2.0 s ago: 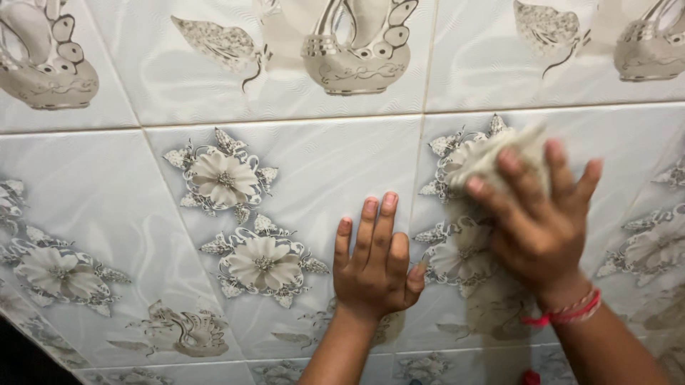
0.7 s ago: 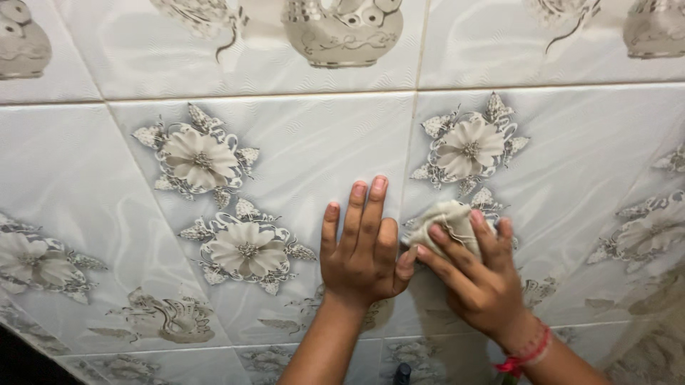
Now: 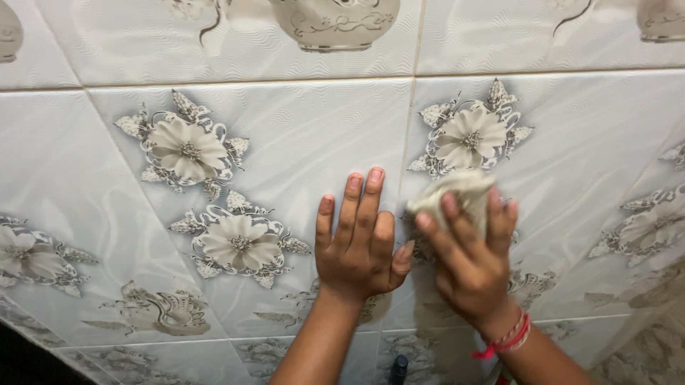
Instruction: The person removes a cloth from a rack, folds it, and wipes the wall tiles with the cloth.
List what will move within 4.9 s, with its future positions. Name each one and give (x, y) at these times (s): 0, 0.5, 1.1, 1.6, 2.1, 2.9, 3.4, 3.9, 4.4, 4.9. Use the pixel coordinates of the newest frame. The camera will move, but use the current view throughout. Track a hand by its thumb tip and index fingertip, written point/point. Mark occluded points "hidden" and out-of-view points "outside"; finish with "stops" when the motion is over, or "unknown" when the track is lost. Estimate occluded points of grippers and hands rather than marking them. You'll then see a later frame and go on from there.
off-white cleaning cloth: (455, 205) (577, 133) (511, 229) (574, 155) (545, 209) (556, 224) (671, 135) (580, 223) (604, 189) (507, 316)
left hand: (404, 238)/(384, 212) (401, 235)/(382, 212) (401, 234)/(382, 210) (407, 226)/(391, 199) (494, 220)/(482, 173) (498, 220)/(491, 171) (494, 218)/(488, 171) (497, 218)/(489, 170) (500, 227)/(490, 173) (460, 291)/(458, 246)
right hand: (447, 238)/(424, 216) (549, 171)/(533, 140) (505, 262)/(486, 235) (547, 197)/(539, 158) (518, 232)/(513, 212) (539, 258)/(533, 227) (635, 173)/(638, 130) (553, 244)/(556, 226) (573, 221)/(579, 188) (511, 348)/(508, 300)

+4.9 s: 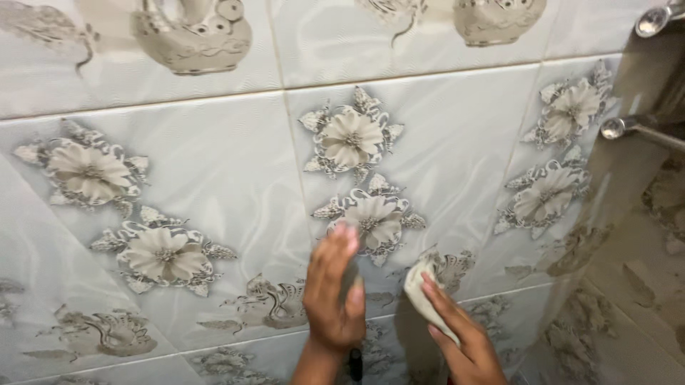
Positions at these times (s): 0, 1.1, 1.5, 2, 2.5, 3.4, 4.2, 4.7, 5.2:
off-white cleaning cloth: (426, 297) (230, 235) (274, 222) (277, 206) (294, 244) (301, 232) (326, 247) (339, 207) (319, 218)
left hand: (355, 277)/(354, 236) (239, 216)/(207, 224) (320, 224)/(314, 199) (315, 200)/(304, 170) (314, 222)/(332, 208) (335, 223)/(341, 209) (358, 240)/(361, 223) (358, 195)/(353, 177) (346, 209)/(347, 193)
right hand: (432, 327)/(426, 283) (419, 198)/(417, 154) (422, 188)/(428, 145) (421, 188)/(428, 147) (423, 184)/(429, 146) (426, 182)/(431, 147) (430, 184)/(430, 146) stops

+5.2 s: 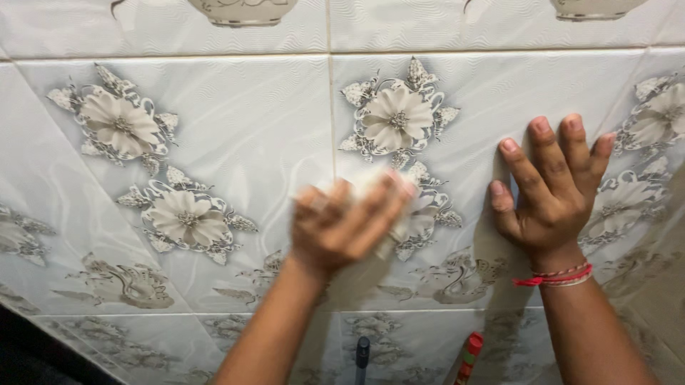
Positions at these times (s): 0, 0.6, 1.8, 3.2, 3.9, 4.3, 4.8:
off-white cleaning cloth: (366, 201) (404, 245) (369, 210) (384, 236) (366, 348) (376, 379) (385, 371)
left hand: (396, 196)/(400, 178) (430, 247)/(438, 235) (396, 203)/(400, 185) (416, 236)/(419, 224) (361, 337)/(363, 306) (331, 361)/(371, 322) (351, 362)/(372, 325)
right hand: (495, 176)/(502, 140) (496, 177)/(503, 139) (499, 177)/(505, 142) (503, 176)/(512, 141) (453, 329)/(441, 297) outside/(405, 355) (412, 378)/(418, 348)

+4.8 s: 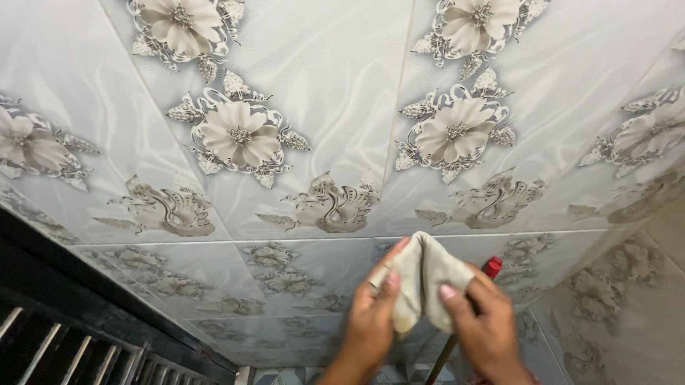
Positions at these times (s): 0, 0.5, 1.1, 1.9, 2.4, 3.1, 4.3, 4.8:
off-white cleaning cloth: (422, 282) (408, 292) (428, 278) (457, 328) (464, 327) (448, 330) (421, 316) (440, 303)
left hand: (395, 271)/(409, 242) (371, 267)/(379, 251) (384, 271)/(387, 256) (437, 308)/(449, 276) (455, 328)/(442, 313) (448, 341)/(434, 326) (412, 265)/(398, 239) (401, 274)/(416, 278)
right hand: (445, 289)/(448, 265) (457, 287)/(466, 266) (477, 267)/(481, 266) (458, 309)/(453, 290) (481, 304)/(479, 283) (475, 292)/(474, 290) (456, 310)/(419, 287) (450, 297)/(440, 278)

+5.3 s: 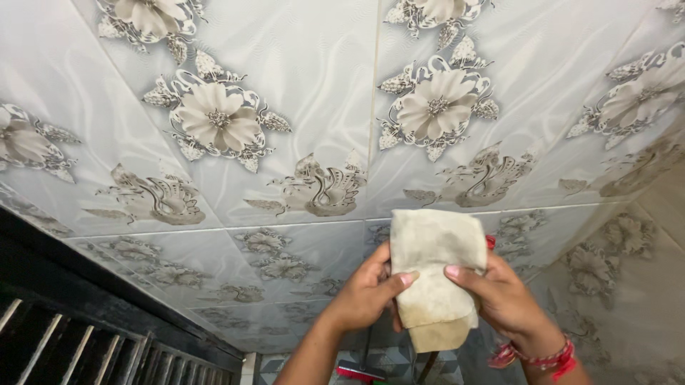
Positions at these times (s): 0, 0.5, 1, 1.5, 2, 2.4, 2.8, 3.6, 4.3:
off-white cleaning cloth: (437, 276) (454, 311) (450, 325) (441, 308) (422, 291) (420, 288) (406, 275) (471, 244) (420, 129)
left hand: (410, 277)/(417, 252) (404, 300)/(419, 278) (391, 309)/(417, 308) (421, 301)/(430, 266) (418, 270)/(409, 246) (419, 262)/(411, 239) (396, 239)/(382, 215) (368, 199)/(354, 177) (348, 172)/(344, 140)
right hand: (454, 271)/(440, 254) (471, 294)/(461, 279) (482, 337)/(476, 332) (464, 318)/(442, 265) (448, 296)/(446, 251) (447, 301)/(448, 257) (414, 352)/(416, 307) (504, 235)/(477, 214) (392, 145)/(406, 110)

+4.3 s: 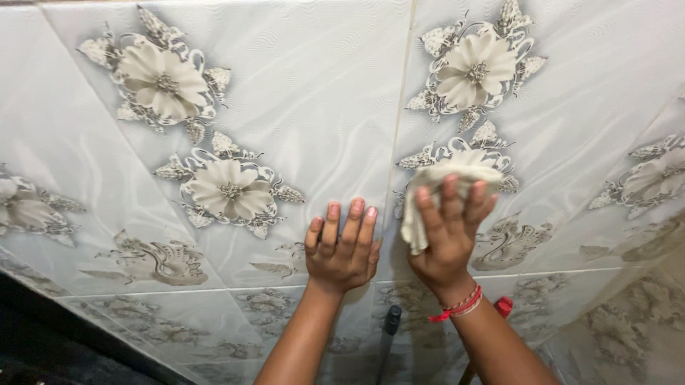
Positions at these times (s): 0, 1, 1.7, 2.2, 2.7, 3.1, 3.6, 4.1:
off-white cleaning cloth: (447, 199) (418, 205) (518, 186) (469, 219) (527, 191) (426, 228) (574, 187) (423, 243)
right hand: (418, 211)/(434, 182) (395, 219)/(398, 199) (494, 192)/(506, 170) (451, 234)/(444, 226) (491, 193)/(517, 178) (419, 242)/(412, 235) (540, 193)/(558, 175) (417, 260)/(410, 247)

